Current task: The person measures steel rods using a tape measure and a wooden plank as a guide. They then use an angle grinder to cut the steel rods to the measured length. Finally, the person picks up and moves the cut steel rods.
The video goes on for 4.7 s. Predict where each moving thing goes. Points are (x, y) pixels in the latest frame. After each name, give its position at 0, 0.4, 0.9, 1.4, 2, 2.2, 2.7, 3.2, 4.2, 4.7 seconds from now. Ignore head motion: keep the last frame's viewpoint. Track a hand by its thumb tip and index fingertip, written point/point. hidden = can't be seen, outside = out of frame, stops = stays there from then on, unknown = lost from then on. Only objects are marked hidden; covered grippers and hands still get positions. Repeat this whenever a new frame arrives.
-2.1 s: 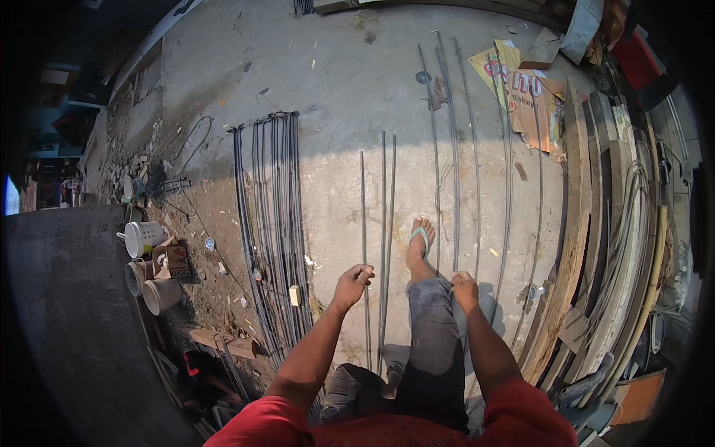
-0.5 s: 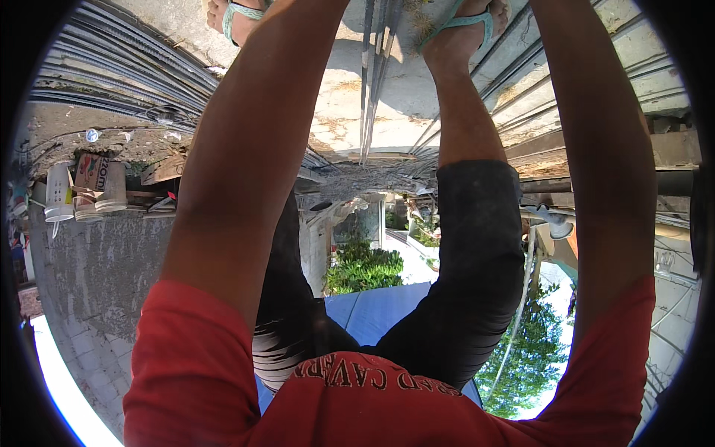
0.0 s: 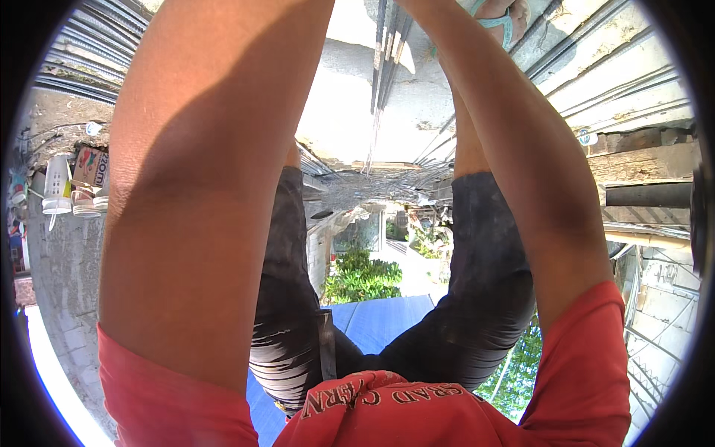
long steel rod: (378, 13) outside outside outside outside outside outside outside outside outside
long steel rod: (387, 56) (387, 56) (387, 56) (387, 56) outside outside outside outside outside outside
long steel rod: (397, 56) (397, 56) (397, 56) outside outside outside outside outside outside outside

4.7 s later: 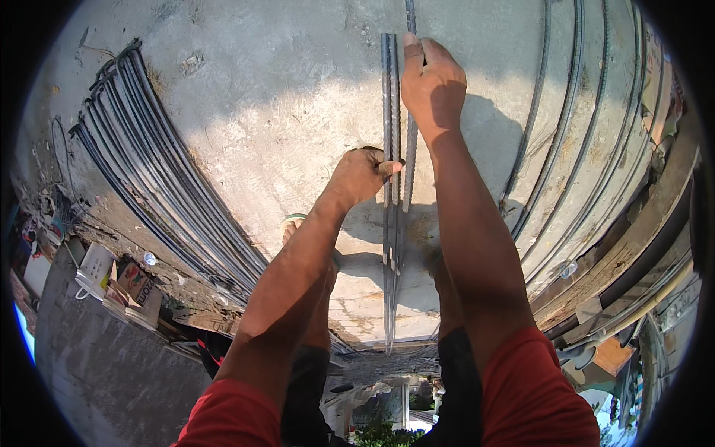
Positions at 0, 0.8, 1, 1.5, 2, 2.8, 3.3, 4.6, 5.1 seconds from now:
long steel rod: (388, 201) (385, 207) (386, 211) (385, 213) (387, 210) (365, 256) stops
long steel rod: (395, 201) (392, 207) (393, 211) (390, 214) (392, 211) (370, 253) stops
long steel rod: (408, 190) (398, 207) (399, 212) (396, 216) (396, 213) (374, 271) stops
left hand: (403, 166)/(384, 179) (401, 161)/(387, 167) (400, 157)/(387, 169) (395, 157)/(375, 164) (397, 155)/(376, 166) (347, 405)/(349, 402) (538, 400)/(536, 394) (471, 346)/(467, 346) (474, 355)/(468, 352)
right hand: (410, 39)/(416, 57) (398, 73)/(407, 85) (399, 74)/(409, 85) (394, 73)/(405, 85) (394, 65)/(407, 83) (533, 363)/(542, 350) (571, 376)/(582, 356) (451, 392)/(445, 385) (467, 389)/(460, 386)

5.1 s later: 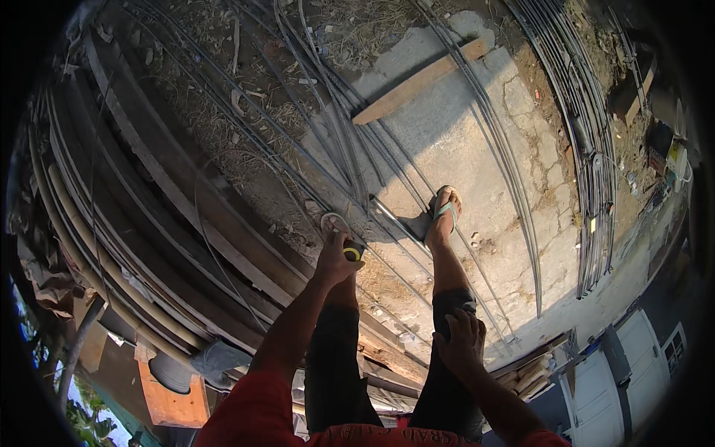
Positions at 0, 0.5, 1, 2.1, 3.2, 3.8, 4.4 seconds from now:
yellow and black tape measure: (352, 253) (324, 439) (219, 383) (572, 324) (578, 236) outside (390, 3)
left hand: (359, 263)/(347, 237) (334, 443)/(326, 414) (232, 377)/(222, 363) (573, 318)/(566, 316) (572, 241)/(558, 226) outside (412, 12)/(398, 7)
right hand: (436, 337)/(447, 317) (329, 408)/(330, 392) (585, 376)/(584, 371) (550, 319)/(550, 314) (508, 316)/(497, 316) (471, 321)/(448, 316) (333, 240)/(342, 245)

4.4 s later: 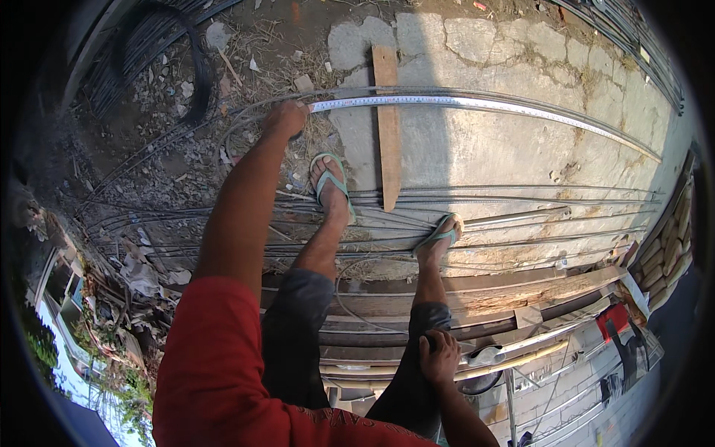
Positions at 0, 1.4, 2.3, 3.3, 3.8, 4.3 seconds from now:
yellow and black tape measure: (294, 129) (279, 133) (278, 112) (284, 132) (289, 126) (290, 126)
left hand: (312, 108)/(301, 112) (305, 111)/(289, 79) (309, 105)/(301, 85) (308, 114)/(311, 86) (308, 105)/(296, 90) (304, 103)/(296, 90)
right hand: (423, 340)/(431, 334) (385, 167)/(409, 151) (380, 120)/(405, 114) (420, 97)/(422, 89) (381, 119)/(405, 107) (383, 116)/(407, 105)

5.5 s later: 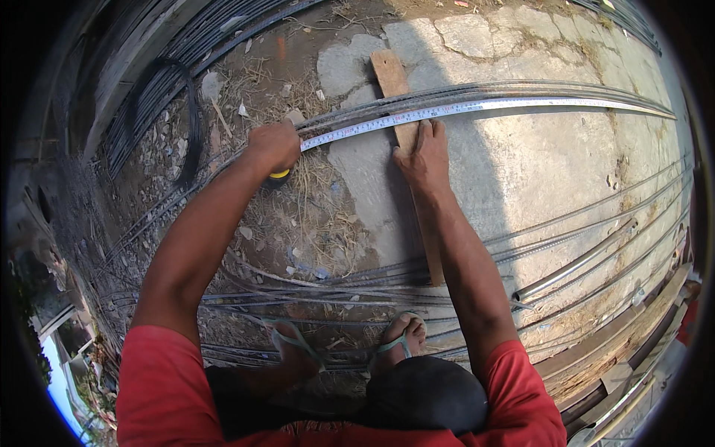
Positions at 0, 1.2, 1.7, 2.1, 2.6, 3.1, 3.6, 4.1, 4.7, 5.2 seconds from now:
yellow and black tape measure: (277, 175) (274, 176) (277, 177) (275, 178) (275, 219) (354, 268) (429, 244) (323, 300) (358, 300) (410, 334)
left hand: (300, 144)/(284, 138) (299, 143)/(282, 138) (299, 144)/(282, 142) (298, 145)/(282, 142) (307, 175)/(305, 162) (402, 272)/(397, 275) (465, 251)/(465, 250) (349, 291)/(355, 295) (387, 300)/(392, 308) (433, 330)/(434, 315)
right hand: (398, 152)/(421, 122) (406, 148)/(426, 118) (403, 150)/(424, 118) (401, 153)/(423, 121) (461, 119)/(453, 119) (573, 217)/(563, 210) (594, 217)/(586, 210) (517, 255)/(510, 248) (452, 273)/(446, 265) (430, 352)/(433, 334)

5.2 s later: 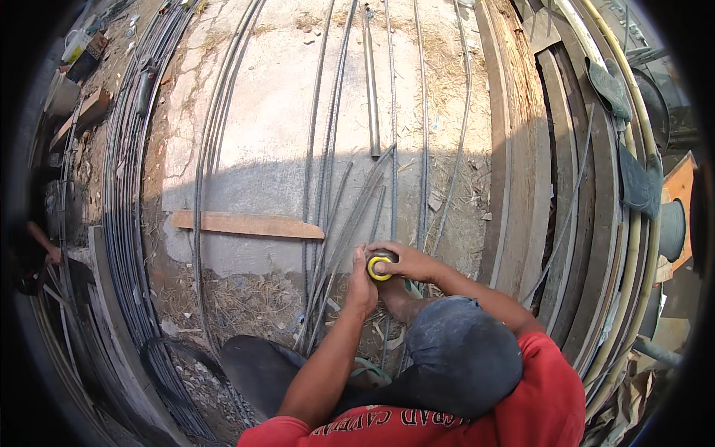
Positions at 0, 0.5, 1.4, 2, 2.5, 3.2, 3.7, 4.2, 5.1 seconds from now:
yellow and black tape measure: (381, 265) (469, 208) (469, 208) (469, 208) (469, 208) (469, 208) (469, 208) (469, 208) hidden
angle grinder: (145, 89) (145, 89) (145, 89) (145, 89) (145, 89) (145, 89) (145, 89) (151, 88) (92, 78)
left hand: (353, 251)/(358, 242) (259, 297)/(254, 290) (257, 358)/(247, 342) outside/(337, 446) outside (26, 256)/(38, 263) (117, 283)/(138, 325) (176, 235)/(176, 284) unknown
right hand: (372, 260)/(370, 249) (432, 246)/(436, 235) (417, 394)/(392, 334) (424, 330)/(406, 333) (423, 359)/(429, 324) (257, 172)/(308, 259) (167, 61)/(183, 61) (144, 100)/(156, 102) (96, 79)/(124, 59)

